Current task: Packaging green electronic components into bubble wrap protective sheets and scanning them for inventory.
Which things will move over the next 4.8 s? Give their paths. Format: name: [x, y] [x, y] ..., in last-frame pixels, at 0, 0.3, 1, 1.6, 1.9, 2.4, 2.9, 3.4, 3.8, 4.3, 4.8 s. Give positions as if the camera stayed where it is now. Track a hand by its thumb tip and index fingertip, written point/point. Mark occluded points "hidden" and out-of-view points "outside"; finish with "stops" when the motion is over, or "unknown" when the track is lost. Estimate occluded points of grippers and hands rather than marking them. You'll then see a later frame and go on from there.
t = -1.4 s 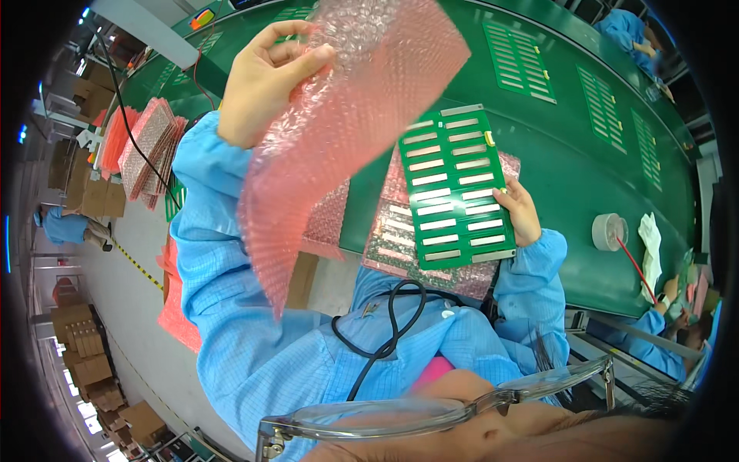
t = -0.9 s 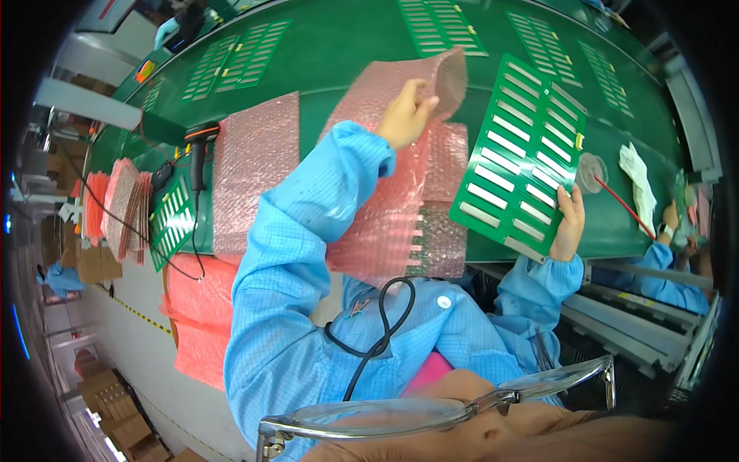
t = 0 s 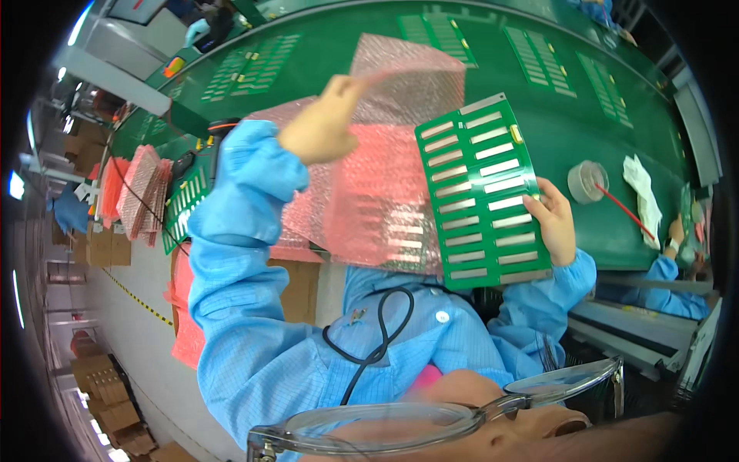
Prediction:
pink bubble wrap bag: [387, 144] [373, 152] [320, 175] [317, 182] [318, 175] [314, 148] [304, 138] [318, 161] [230, 135] [323, 210] [337, 211]
green slotted circuit board: [482, 194] [435, 189] [342, 200] [307, 198] [302, 195] [301, 166] [291, 156] [304, 176] [227, 154] [315, 210] [327, 209]
left hand: [347, 122]/[369, 77] [396, 160]/[412, 103] [382, 148]/[391, 118] [322, 136]/[332, 136] [323, 140]/[331, 130] [315, 142]/[321, 136] [300, 153]/[305, 162] [314, 202]/[299, 172] [271, 196]/[273, 155] [343, 189]/[360, 177] [349, 200]/[367, 186]
right hand: [523, 197]/[518, 179] [468, 160]/[463, 149] [388, 226]/[386, 206] [395, 229]/[391, 222] [451, 149]/[447, 148] [410, 135]/[408, 133] [423, 134]/[410, 139] [401, 202]/[399, 185] [412, 179]/[407, 165] [449, 190]/[436, 186] [450, 196]/[438, 190]

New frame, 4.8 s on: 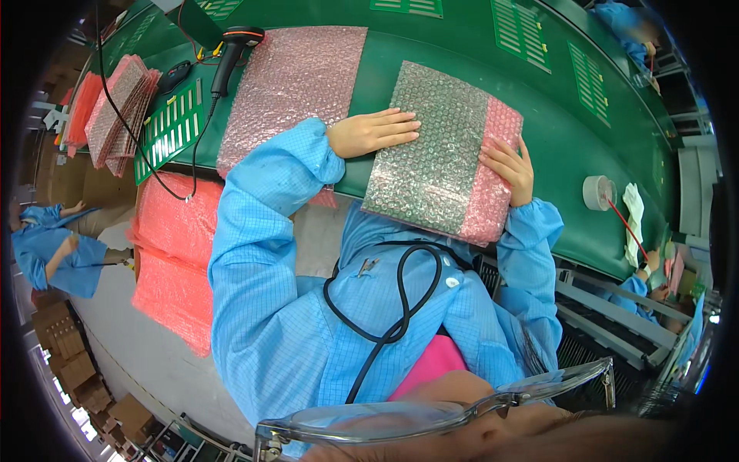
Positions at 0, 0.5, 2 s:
pink bubble wrap bag: [441, 156] [441, 135] [445, 93]
green slotted circuit board: [427, 150] [425, 130] [428, 92]
green slotted circuit board: [406, 6] [406, 6] outside
left hand: [391, 142]/[418, 133] [397, 156]/[386, 118] outside
right hand: [497, 166]/[486, 157] [501, 164]/[510, 150] outside

